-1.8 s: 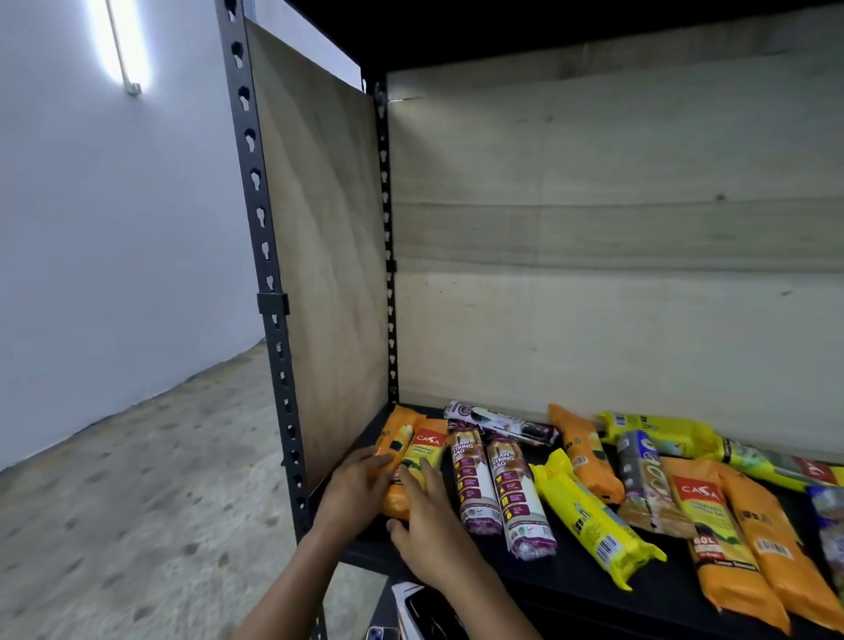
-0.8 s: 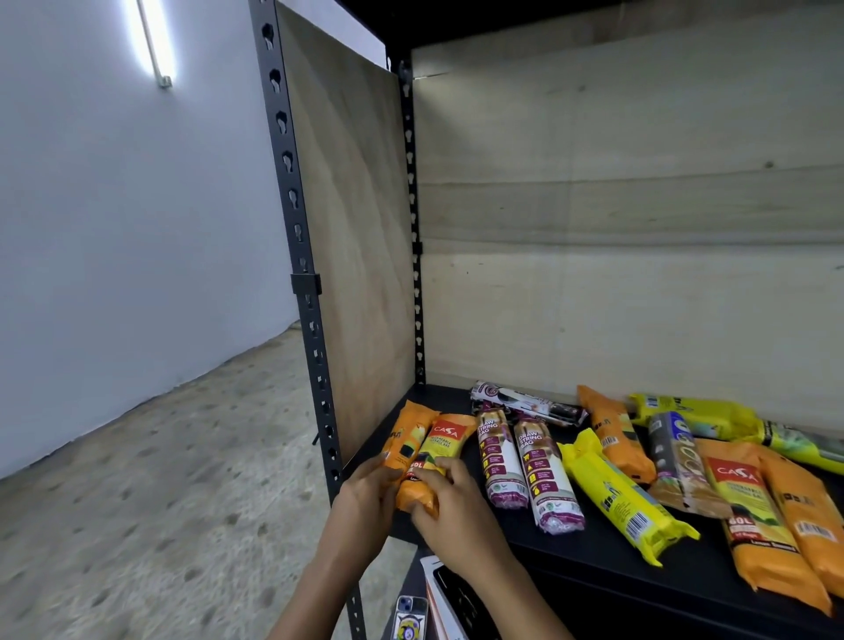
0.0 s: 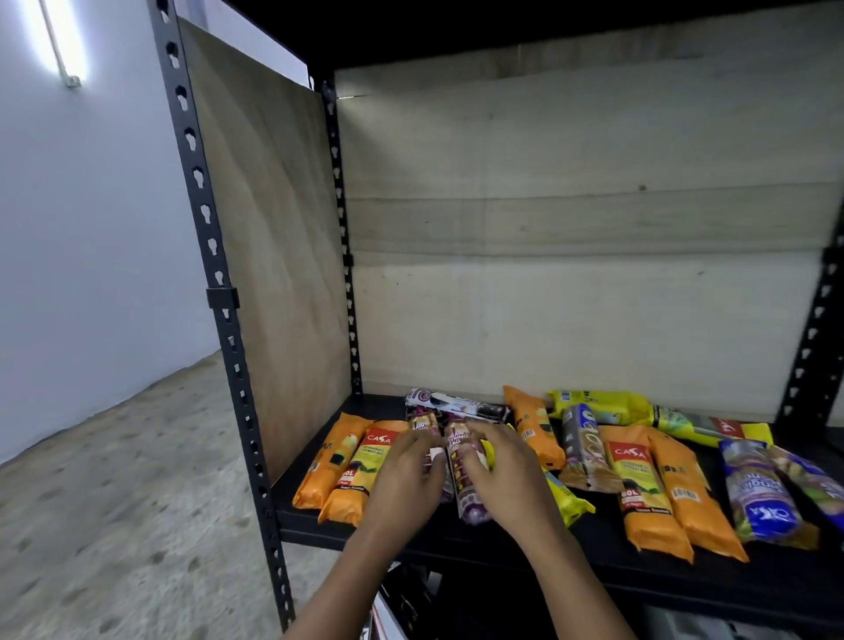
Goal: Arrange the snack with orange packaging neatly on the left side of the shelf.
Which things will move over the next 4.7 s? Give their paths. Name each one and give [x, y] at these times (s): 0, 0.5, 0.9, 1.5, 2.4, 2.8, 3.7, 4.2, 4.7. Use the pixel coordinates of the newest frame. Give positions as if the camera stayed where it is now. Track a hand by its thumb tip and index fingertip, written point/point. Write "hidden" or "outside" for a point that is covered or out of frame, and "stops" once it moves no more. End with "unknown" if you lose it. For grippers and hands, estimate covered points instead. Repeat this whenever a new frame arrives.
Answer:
orange packet: [534, 428] [534, 428] [538, 414] [544, 415] [393, 421] [345, 446] [346, 455] stops
orange CASA packet: [642, 490] [642, 490] [650, 462] [647, 464] [452, 444] [394, 468] [397, 484] stops
orange packet: [692, 494] [692, 494] [692, 494] [692, 494] [692, 494] [692, 494] [692, 494] [692, 494] [679, 463]
purple and white roll pack: [427, 435] [427, 435] [427, 435] [427, 435] [427, 435] [427, 435] [428, 448] [437, 452] [437, 452]
purple and white roll pack: [464, 472] [464, 472] [464, 472] [464, 472] [464, 472] [464, 472] [471, 453] [484, 479] [484, 479]
left hand: [440, 453]/[447, 437] [561, 443]/[555, 423] [564, 467]/[561, 433] [553, 454]/[566, 439] [387, 464]/[402, 430] [339, 495]/[358, 459] [386, 465]/[392, 444] [511, 451]/[514, 436] [605, 472]/[598, 458]
right hand: [464, 443]/[464, 421] [601, 465]/[608, 441] [612, 501]/[628, 472] [614, 497]/[632, 462] [440, 462]/[447, 436] [376, 488]/[388, 466] [420, 459]/[424, 438] [556, 439]/[559, 423] [657, 482]/[681, 455]

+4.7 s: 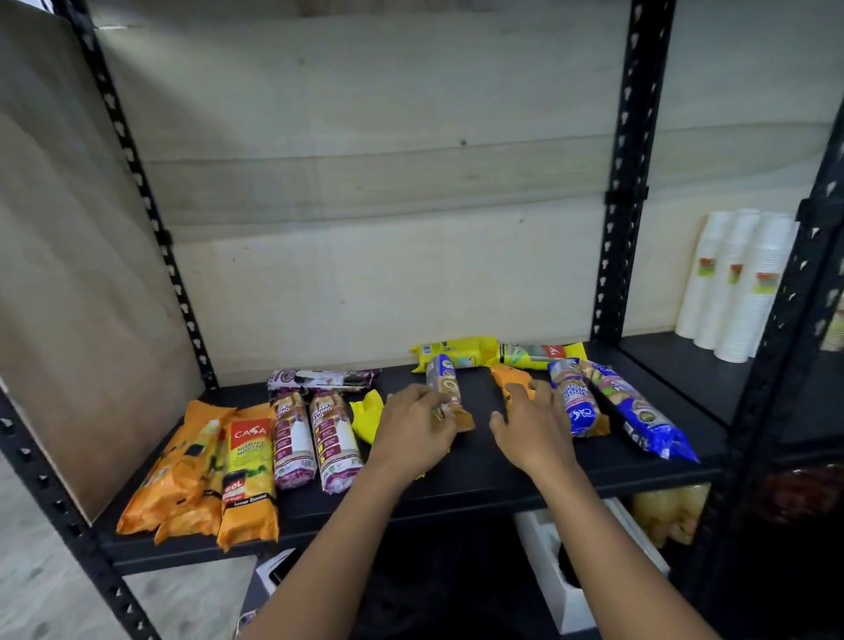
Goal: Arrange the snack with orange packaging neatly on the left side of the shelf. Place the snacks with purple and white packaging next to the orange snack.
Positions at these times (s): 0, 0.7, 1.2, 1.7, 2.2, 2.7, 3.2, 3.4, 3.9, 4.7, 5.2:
orange packet: [517, 389] [504, 395] [400, 397] [259, 424] [214, 462] [204, 431] [232, 462] stops
purple and white roll pack: [293, 439] [293, 439] [293, 439] [293, 439] [293, 439] [293, 439] [287, 430] [299, 434] [313, 439] [321, 456] [319, 450]
purple and white roll pack: [335, 442] [335, 442] [335, 442] [335, 442] [335, 442] [307, 418] [324, 434] [338, 435] [354, 433] [362, 440] [362, 440]
left hand: [450, 413]/[446, 401] [443, 428]/[438, 415] [343, 430]/[338, 417] [207, 432]/[205, 424] [185, 459]/[187, 444] [245, 423]/[247, 405] [314, 460]/[303, 440] [323, 468]/[318, 445] [337, 474]/[339, 444] [356, 426]/[341, 408] [356, 427]/[342, 411]
right hand: [494, 410]/[512, 382] [494, 420]/[503, 396] [396, 423]/[399, 397] [250, 448]/[256, 419] [205, 475]/[209, 451] [297, 437]/[294, 408] [317, 465]/[325, 428] [328, 462]/[343, 428] [342, 451]/[358, 431] [340, 387]/[342, 377] [331, 380]/[335, 368]

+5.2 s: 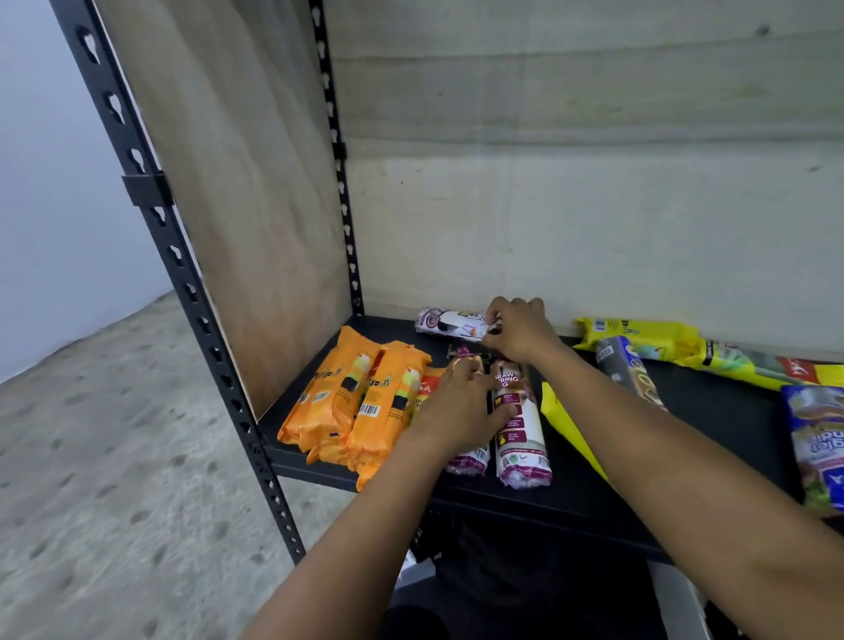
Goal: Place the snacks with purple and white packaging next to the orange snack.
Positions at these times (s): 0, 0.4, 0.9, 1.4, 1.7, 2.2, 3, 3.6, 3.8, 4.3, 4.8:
purple and white roll pack: [467, 416] [473, 422] [477, 433] stops
purple and white roll pack: [468, 326] [490, 331] [487, 383] [491, 387] [512, 395] [493, 391] [493, 391] [493, 391] [493, 391] [493, 391] [498, 396]
yellow packet: [568, 425] [568, 425] [568, 425] [568, 425] [568, 425] [636, 459] [661, 466] outside outside outside outside
grey, blue and brown packet: [630, 373] [630, 373] [630, 373] [630, 373] [635, 378] [632, 384] [709, 411] outside outside outside [602, 429]
left hand: [515, 404]/[496, 378] [484, 382]/[473, 371] [489, 418]/[485, 401] [498, 420]/[495, 403] [540, 411]/[533, 390] [611, 472]/[653, 427] [616, 462]/[663, 449] [750, 461]/[818, 468] [760, 469]/[834, 474] [672, 424]/[690, 401] [540, 384]/[535, 384]
right hand: [484, 338]/[489, 324] [498, 345]/[510, 322] [495, 421]/[517, 400] [537, 413]/[522, 393] [626, 400]/[614, 386] [646, 407]/[655, 378] [722, 431]/[735, 405] outside outside outside [608, 452]/[621, 422]

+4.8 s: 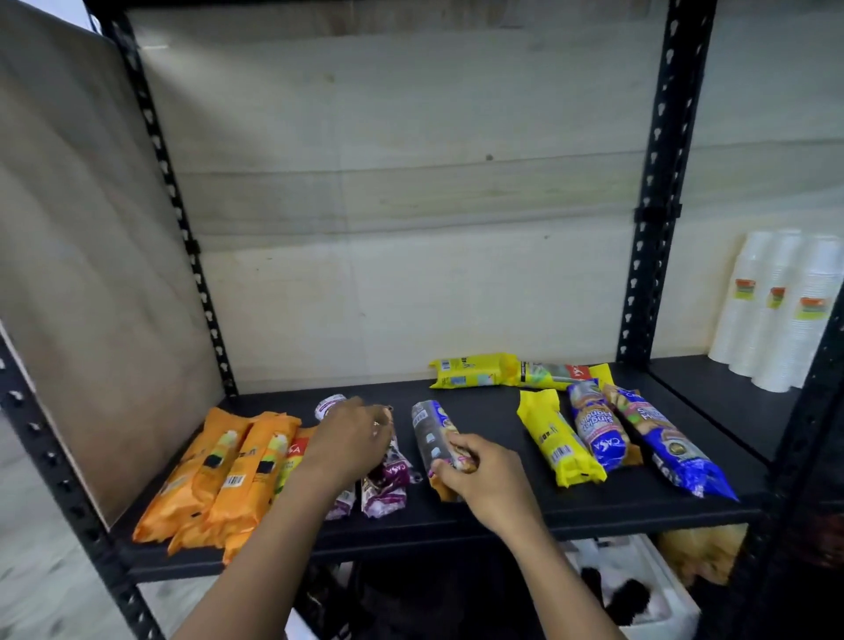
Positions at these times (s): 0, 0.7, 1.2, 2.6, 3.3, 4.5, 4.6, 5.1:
yellow packet: [558, 437] [558, 437] [558, 437] [558, 437] [558, 437] [558, 437] [558, 437] [556, 419]
grey, blue and brown packet: [440, 447] [426, 456] [439, 471] [440, 441] stops
blue CASA packet with brown end: [600, 425] [600, 425] [600, 425] [612, 415] [573, 388] [475, 435] [475, 434] [473, 415]
blue CASA packet: [669, 443] [669, 443] [669, 443] [659, 436] [639, 412] [505, 436] [504, 437] [518, 452]
left hand: [386, 421]/[386, 423] [386, 432]/[386, 431] [473, 428]/[469, 428] [632, 465]/[635, 433] [583, 431]/[595, 400] [483, 470]/[482, 431] [481, 470]/[480, 434] [505, 430]/[503, 408]
right hand: [438, 463]/[448, 438] [435, 452]/[436, 433] [511, 426]/[509, 424] [655, 452]/[673, 427] [634, 431]/[651, 406] [516, 430]/[515, 429] [515, 432]/[513, 426] [547, 426]/[550, 405]

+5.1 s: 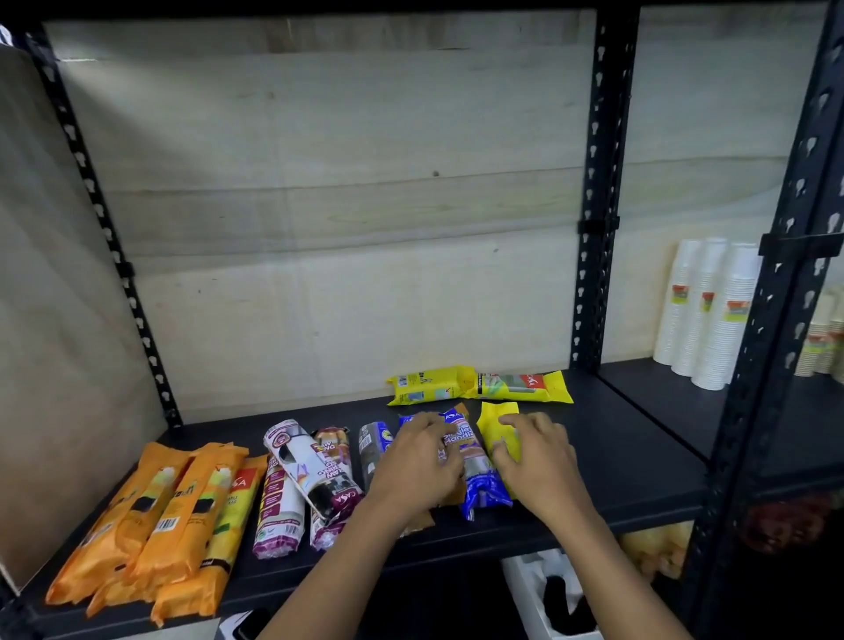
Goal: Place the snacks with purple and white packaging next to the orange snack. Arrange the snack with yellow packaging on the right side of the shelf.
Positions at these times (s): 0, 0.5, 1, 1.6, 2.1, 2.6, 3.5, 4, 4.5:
yellow packet: [502, 434] [508, 442] [587, 442] [633, 445] [651, 456] stops
yellow packet: [433, 385] [433, 385] [433, 385] [433, 385] [433, 385] [442, 380] [430, 370] [485, 396] [541, 457]
yellow packet: [524, 385] [524, 385] [524, 385] [524, 385] [524, 385] [521, 383] [515, 388] [552, 408] [584, 446]
blue CASA packet with brown end: [419, 435] [434, 450] stops
left hand: [457, 446]/[455, 423] [478, 439]/[475, 439] [480, 437]/[477, 433] [480, 439]/[474, 435] [476, 432]/[473, 430] [444, 393]/[433, 370] [427, 384]/[409, 368] [496, 395]/[466, 391] [552, 451]/[525, 424]
right hand: [499, 439]/[502, 418] [502, 459]/[510, 431] [594, 456]/[597, 433] [648, 460]/[645, 437] [575, 417]/[578, 407] [508, 392]/[510, 367] [505, 397]/[503, 377] [538, 406]/[554, 396] [572, 447]/[594, 425]

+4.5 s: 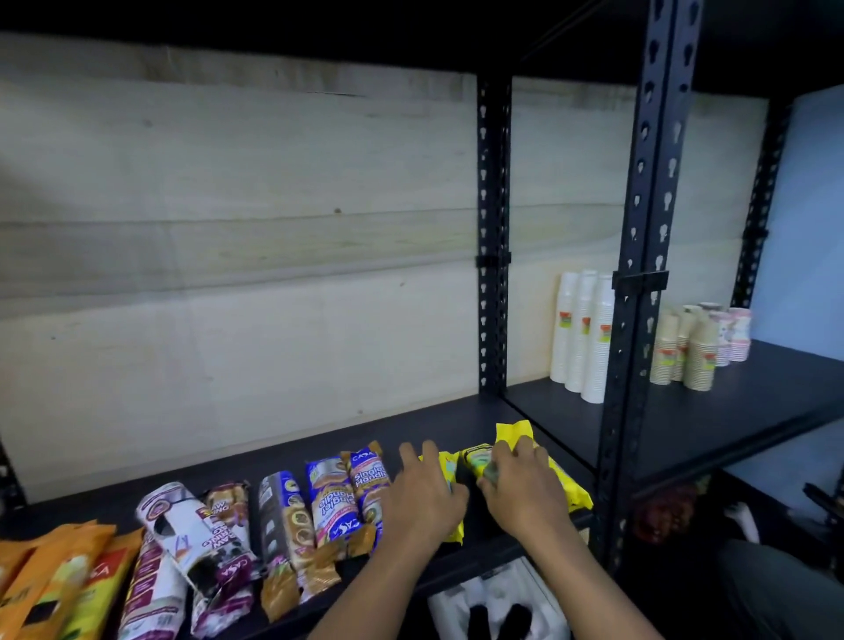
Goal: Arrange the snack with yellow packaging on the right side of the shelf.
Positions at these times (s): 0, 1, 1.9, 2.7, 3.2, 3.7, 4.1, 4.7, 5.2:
yellow packet: [551, 471] [530, 462] [539, 473] [526, 470] [559, 472] stops
yellow packet: [488, 472] [503, 499] [503, 499] [503, 499] [504, 501] [501, 474] [481, 428] [499, 479] [496, 482]
left hand: [458, 481]/[433, 457] [449, 465]/[431, 459] [441, 489]/[426, 495] [445, 500]/[434, 473] [458, 530]/[460, 482] [453, 527]/[450, 483] [453, 525]/[450, 482] [459, 529]/[453, 482] [452, 510]/[441, 474]
right hand: [477, 474]/[496, 449] [529, 470]/[535, 440] [571, 463]/[545, 463] [529, 461]/[507, 442] [533, 480]/[474, 481] [523, 473]/[477, 447] [474, 438]/[478, 405] [479, 460]/[499, 439] [472, 446]/[467, 438]

